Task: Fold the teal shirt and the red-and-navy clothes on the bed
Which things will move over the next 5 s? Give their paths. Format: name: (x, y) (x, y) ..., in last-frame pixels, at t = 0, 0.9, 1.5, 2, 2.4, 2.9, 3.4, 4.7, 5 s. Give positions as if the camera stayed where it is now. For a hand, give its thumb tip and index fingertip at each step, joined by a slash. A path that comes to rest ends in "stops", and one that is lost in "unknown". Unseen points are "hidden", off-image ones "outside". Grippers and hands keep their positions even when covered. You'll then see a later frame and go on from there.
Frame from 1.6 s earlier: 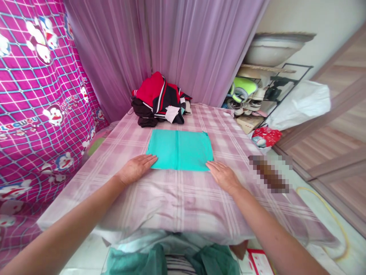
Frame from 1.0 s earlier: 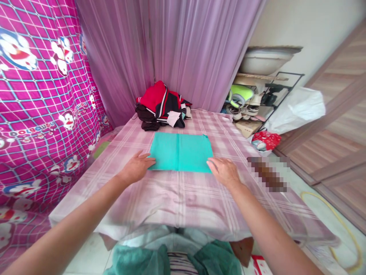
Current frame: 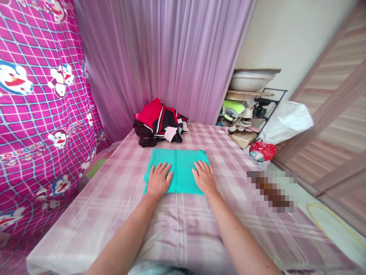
left hand: (171, 173)/(171, 165) (170, 173)/(171, 165) (158, 171)/(158, 166) (146, 176)/(143, 187) (147, 178)/(147, 184) (158, 170)/(158, 164) (171, 160)/(166, 154) (168, 160)/(166, 155) (167, 160)/(166, 156)
right hand: (194, 169)/(194, 163) (193, 169)/(193, 163) (194, 169)/(194, 164) (195, 170)/(195, 164) (195, 170)/(195, 164) (195, 170)/(194, 164) (196, 157)/(195, 154) (196, 162)/(193, 158) (197, 162)/(193, 159)

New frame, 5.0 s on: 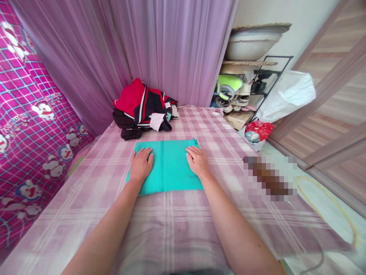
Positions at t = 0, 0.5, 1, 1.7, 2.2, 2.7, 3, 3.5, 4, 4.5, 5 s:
teal shirt: (166, 165) (166, 165) (166, 165) (166, 165) (166, 165) (166, 165) (166, 165) (166, 165) (166, 165) (167, 166) (180, 150)
left hand: (152, 155)/(152, 150) (151, 154)/(153, 150) (152, 155)/(155, 151) (151, 155)/(155, 153) (154, 155)/(153, 149) (152, 155)/(152, 150) (153, 157)/(153, 150) (137, 169)/(132, 160) (135, 170)/(133, 168) (135, 170)/(135, 167) (152, 142)/(152, 140)
right hand: (187, 153)/(183, 150) (188, 154)/(184, 150) (188, 154)/(184, 151) (188, 155)/(184, 151) (187, 155)/(184, 151) (189, 158)/(185, 153) (194, 165)/(191, 158) (202, 166)/(199, 159) (204, 166)/(204, 166) (201, 165)/(202, 166) (209, 141)/(208, 142)

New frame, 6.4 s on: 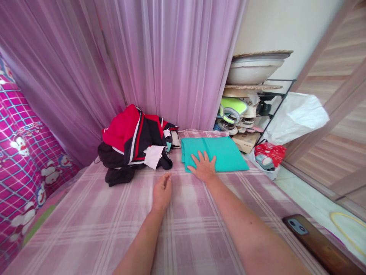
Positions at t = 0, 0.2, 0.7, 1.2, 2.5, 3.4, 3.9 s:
red, navy and white zip jacket: (136, 134) (136, 134) (136, 134) (135, 136) (132, 177) (134, 184) (133, 207)
left hand: (169, 179)/(171, 175) (168, 179)/(171, 174) (167, 178)/(170, 175) (128, 160)/(120, 158) (170, 246)/(170, 251) (102, 208)/(105, 203) (102, 272)/(106, 264)
right hand: (188, 166)/(191, 156) (188, 173)/(189, 164) (192, 202)/(189, 194) (206, 194)/(199, 191) (200, 197)/(195, 195) (173, 187)/(170, 187) (165, 196)/(164, 191)

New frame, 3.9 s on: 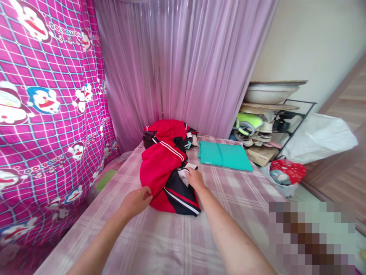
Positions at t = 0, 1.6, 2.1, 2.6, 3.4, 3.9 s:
red, navy and white zip jacket: (166, 173) (169, 189) (174, 194) (170, 197) (166, 198) (172, 184)
left hand: (151, 195)/(152, 194) (113, 179)/(112, 175) (147, 186)/(141, 189) (150, 170)/(149, 166) (145, 170)/(145, 171) (158, 137)/(156, 137)
right hand: (185, 172)/(184, 170) (197, 178)/(195, 169) (193, 186)/(191, 189) (201, 165)/(202, 167) (197, 157)/(197, 160) (219, 121)/(221, 117)

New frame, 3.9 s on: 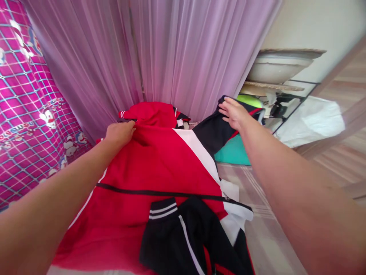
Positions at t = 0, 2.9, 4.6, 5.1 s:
red, navy and white zip jacket: (160, 191) (167, 206) (165, 207) (169, 196)
left hand: (135, 130)/(133, 129) (88, 222)/(80, 231) (124, 158)/(124, 159) (129, 148)/(125, 143)
right hand: (221, 104)/(223, 99) (261, 214)/(267, 218) unknown

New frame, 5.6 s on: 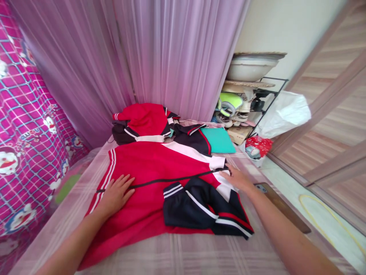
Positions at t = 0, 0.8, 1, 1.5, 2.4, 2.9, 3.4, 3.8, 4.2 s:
teal shirt: (218, 140) (218, 140) (218, 140) (218, 140) (218, 140) (215, 133) stops
left hand: (132, 189)/(134, 179) (138, 188)/(138, 184) (149, 184)/(148, 173) (150, 187)/(148, 173) (147, 186)/(145, 173) (142, 191)/(143, 176) (145, 189)/(144, 175) (147, 185)/(145, 172) (147, 184)/(145, 171)
right hand: (221, 170)/(221, 164) (185, 158)/(181, 157) (171, 159)/(170, 153) (181, 162)/(178, 156) (220, 153)/(211, 145) (208, 142)/(203, 135) (216, 147)/(210, 138) (221, 165)/(222, 163) (228, 161)/(226, 157)

